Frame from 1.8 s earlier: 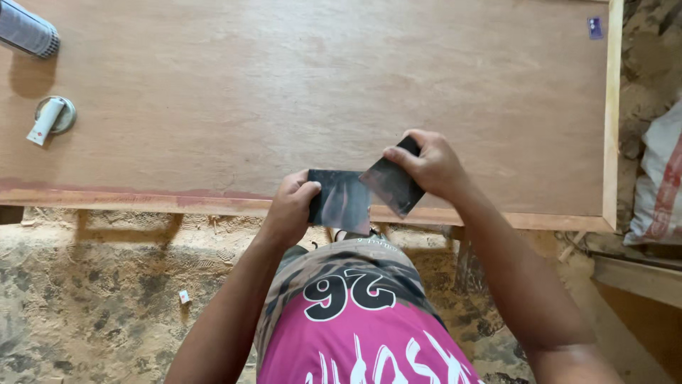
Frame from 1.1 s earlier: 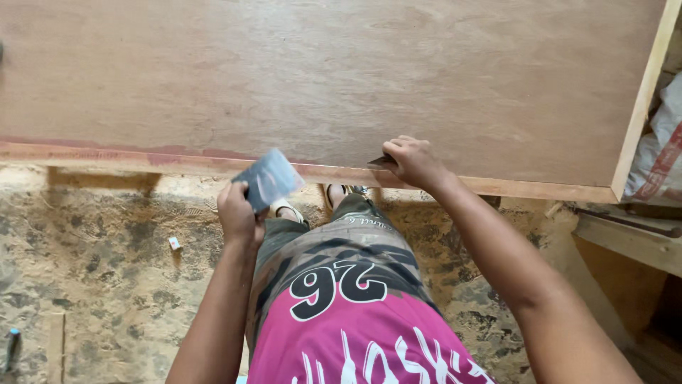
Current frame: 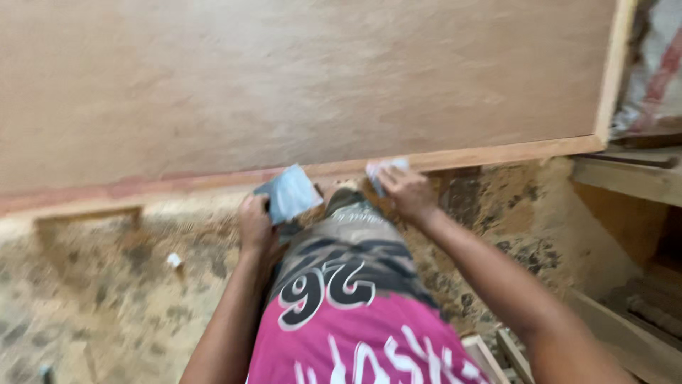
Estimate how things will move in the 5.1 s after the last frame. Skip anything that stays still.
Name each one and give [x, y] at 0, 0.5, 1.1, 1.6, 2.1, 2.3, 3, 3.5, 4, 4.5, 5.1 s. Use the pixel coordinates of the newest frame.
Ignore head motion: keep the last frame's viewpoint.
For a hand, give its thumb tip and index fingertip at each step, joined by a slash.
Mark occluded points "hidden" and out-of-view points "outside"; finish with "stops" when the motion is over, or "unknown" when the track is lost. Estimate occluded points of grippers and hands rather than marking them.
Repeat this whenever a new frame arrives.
dark metal scraper blade: [288, 194] [306, 187] [303, 185] [332, 167] [308, 163] [302, 157] [291, 133] [306, 130] [245, 151] [253, 173] [236, 193]
dark metal scraper blade: [386, 174] [414, 174] [363, 190] [364, 137] [370, 135] [360, 146] [390, 117] [333, 175] [373, 129] [367, 156] [329, 173]
left hand: [264, 194]/[273, 198] [289, 202]/[289, 191] [281, 186]/[289, 189] [311, 155]/[318, 163] [292, 147]/[301, 154] [289, 143]/[298, 154] [261, 129]/[273, 130] [281, 134]/[295, 140] [222, 149]/[234, 153] [233, 176]/[240, 179] [214, 197]/[223, 194]
right hand: [389, 179]/[374, 170] [412, 174]/[401, 163] [368, 191]/[361, 185] [361, 91]/[359, 121] [357, 103]/[374, 114] [343, 116]/[368, 126] [407, 79]/[395, 98] [312, 145]/[322, 166] [382, 110]/[376, 114] [366, 160]/[356, 157] [326, 175]/[324, 170]

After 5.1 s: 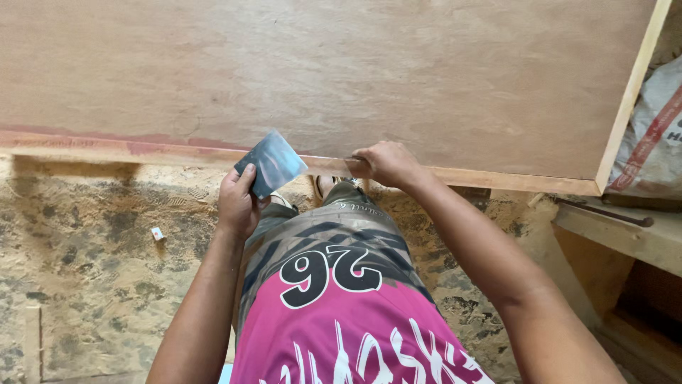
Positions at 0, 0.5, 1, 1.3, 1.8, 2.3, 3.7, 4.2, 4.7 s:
dark metal scraper blade: [271, 164] [254, 174] [255, 176] [262, 172] [286, 174] [319, 176] [287, 173] [287, 176] [269, 182]
dark metal scraper blade: [358, 164] [345, 166] [342, 168] [360, 171] [392, 180] [405, 183] [412, 156] [409, 182] [299, 195]
left hand: [249, 164]/[258, 163] [234, 174]/[244, 172] [235, 177]/[246, 173] [242, 172]/[252, 172] [266, 173]/[275, 172] [304, 170]/[310, 175] [269, 170]/[280, 172] [267, 167]/[276, 167] [251, 168]/[266, 171]
right hand: [356, 166]/[354, 161] [347, 174]/[337, 162] [346, 177]/[338, 163] [356, 175]/[347, 164] [396, 194]/[384, 175] [412, 187]/[398, 170] [423, 163]/[405, 157] [419, 178]/[405, 166] [303, 210]/[279, 200]

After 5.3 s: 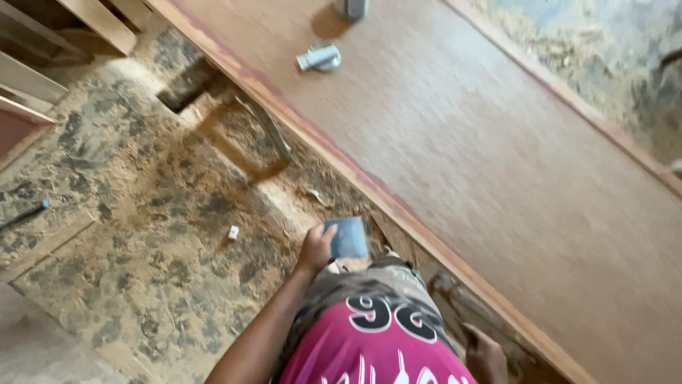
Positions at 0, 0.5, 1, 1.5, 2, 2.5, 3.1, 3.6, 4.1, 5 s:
dark metal scraper blade: [345, 238] [294, 218] [231, 149] [242, 95] [284, 103] [343, 137] [427, 97] [488, 131] [493, 139] [487, 122]
dark metal scraper blade: [422, 229] [396, 195] [364, 108] stops
open tin can of filler: [353, 6] [353, 6] [353, 6] outside [432, 115] [424, 157] [425, 181] stops
long wooden stirring stick: hidden outside outside outside [484, 95] [473, 134] [463, 146] [478, 193] [487, 207] [484, 219]
left hand: [335, 224]/[340, 232] [280, 213]/[287, 218] [213, 142]/[221, 145] [253, 66]/[256, 77] [280, 89]/[283, 97] [328, 126]/[326, 133] [418, 108]/[427, 120] [477, 136]/[473, 150] [480, 143]/[472, 156] [478, 128]/[474, 145]
right hand: [469, 329]/[467, 318] [398, 188]/[402, 182] [362, 67]/[395, 53] outside [417, 85]/[469, 90] [406, 138]/[470, 141] [468, 132]/[468, 148] [485, 173]/[488, 167] [498, 189]/[500, 184] [508, 221]/[499, 218]

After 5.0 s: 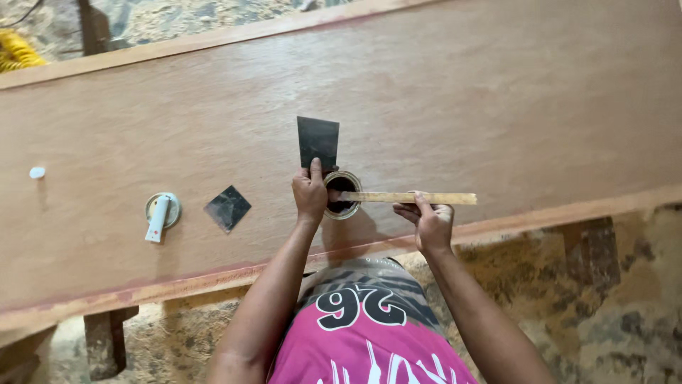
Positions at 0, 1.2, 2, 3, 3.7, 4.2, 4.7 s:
dark metal scraper blade: [318, 144] [289, 189] [305, 190] [302, 198] [304, 183] [237, 245] [229, 308]
long wooden stirring stick: [405, 197] [410, 160] [418, 168] [424, 183] [451, 170] [357, 191] [322, 135]
left hand: [316, 159]/[331, 168] [274, 200]/[278, 185] [282, 199]/[293, 181] [276, 205]/[288, 180] [283, 191]/[291, 172] [224, 258]/[225, 243] [229, 324]/[222, 316]
right hand: [419, 194]/[411, 197] [450, 149]/[434, 152] [458, 149]/[445, 163] [480, 187]/[439, 182] [493, 166]/[469, 164] [347, 201]/[352, 184] [299, 215]/[295, 208]

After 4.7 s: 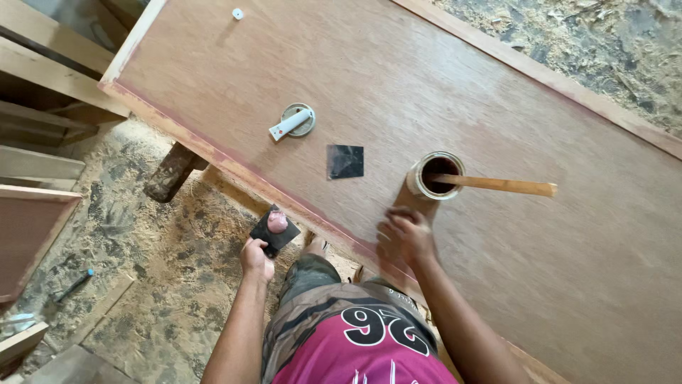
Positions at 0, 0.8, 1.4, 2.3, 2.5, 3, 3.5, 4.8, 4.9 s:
dark metal scraper blade: [274, 230] [274, 213] [284, 193] [349, 198] [349, 197] [340, 193] [334, 193] [340, 195] [339, 195]
small white hardener tube: [290, 124] [278, 119] [309, 141] [390, 219] [387, 216] [372, 203] [368, 207] [382, 204] [383, 205]
left hand: [265, 242]/[265, 232] [260, 218]/[265, 208] [270, 196]/[278, 184] [331, 195]/[343, 185] [331, 194]/[343, 184] [321, 190]/[334, 181] [315, 191]/[328, 183] [320, 193]/[333, 180] [319, 194]/[333, 181]
right hand: [398, 218]/[397, 210] [291, 114]/[304, 132] [333, 146]/[333, 143] [403, 222]/[400, 220] [398, 218]/[396, 219] [382, 206]/[383, 197] [376, 208]/[376, 199] [378, 208]/[385, 212] [378, 208]/[385, 214]

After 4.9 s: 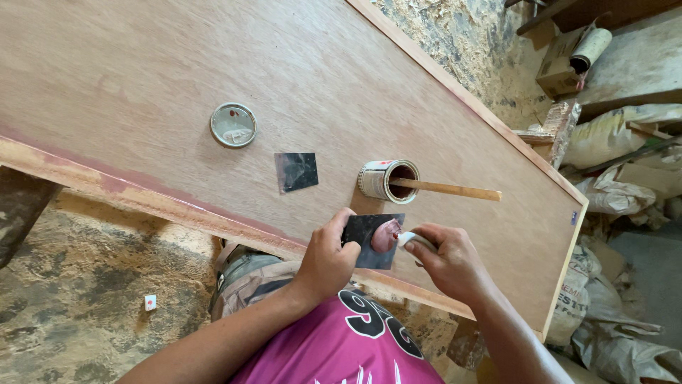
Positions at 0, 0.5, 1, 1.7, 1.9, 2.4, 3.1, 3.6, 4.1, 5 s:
dark metal scraper blade: [372, 240] [371, 242] [363, 239] [290, 221] [225, 218] [188, 246] [223, 225] [254, 214] [392, 285] outside
dark metal scraper blade: [296, 172] [296, 172] [296, 172] [296, 172] [296, 172] [296, 172] [302, 169] [355, 216] [484, 345] outside
small white hardener tube: [418, 243] [420, 244] [415, 244] [358, 197] [292, 159] [236, 125] [243, 138] stops
left hand: [349, 242]/[356, 223] [349, 241]/[356, 224] [342, 238]/[347, 225] [269, 231]/[275, 213] [208, 236]/[208, 214] [171, 265]/[171, 241] [204, 237]/[209, 213] [228, 211]/[243, 189] [389, 269]/[406, 263] outside
right hand: [407, 244]/[407, 245] [410, 246]/[410, 247] [408, 245]/[405, 242] [348, 207]/[343, 197] [283, 161]/[285, 154] [231, 132]/[244, 113] [303, 186]/[310, 150] [350, 212]/[349, 205] [454, 322]/[457, 305] outside

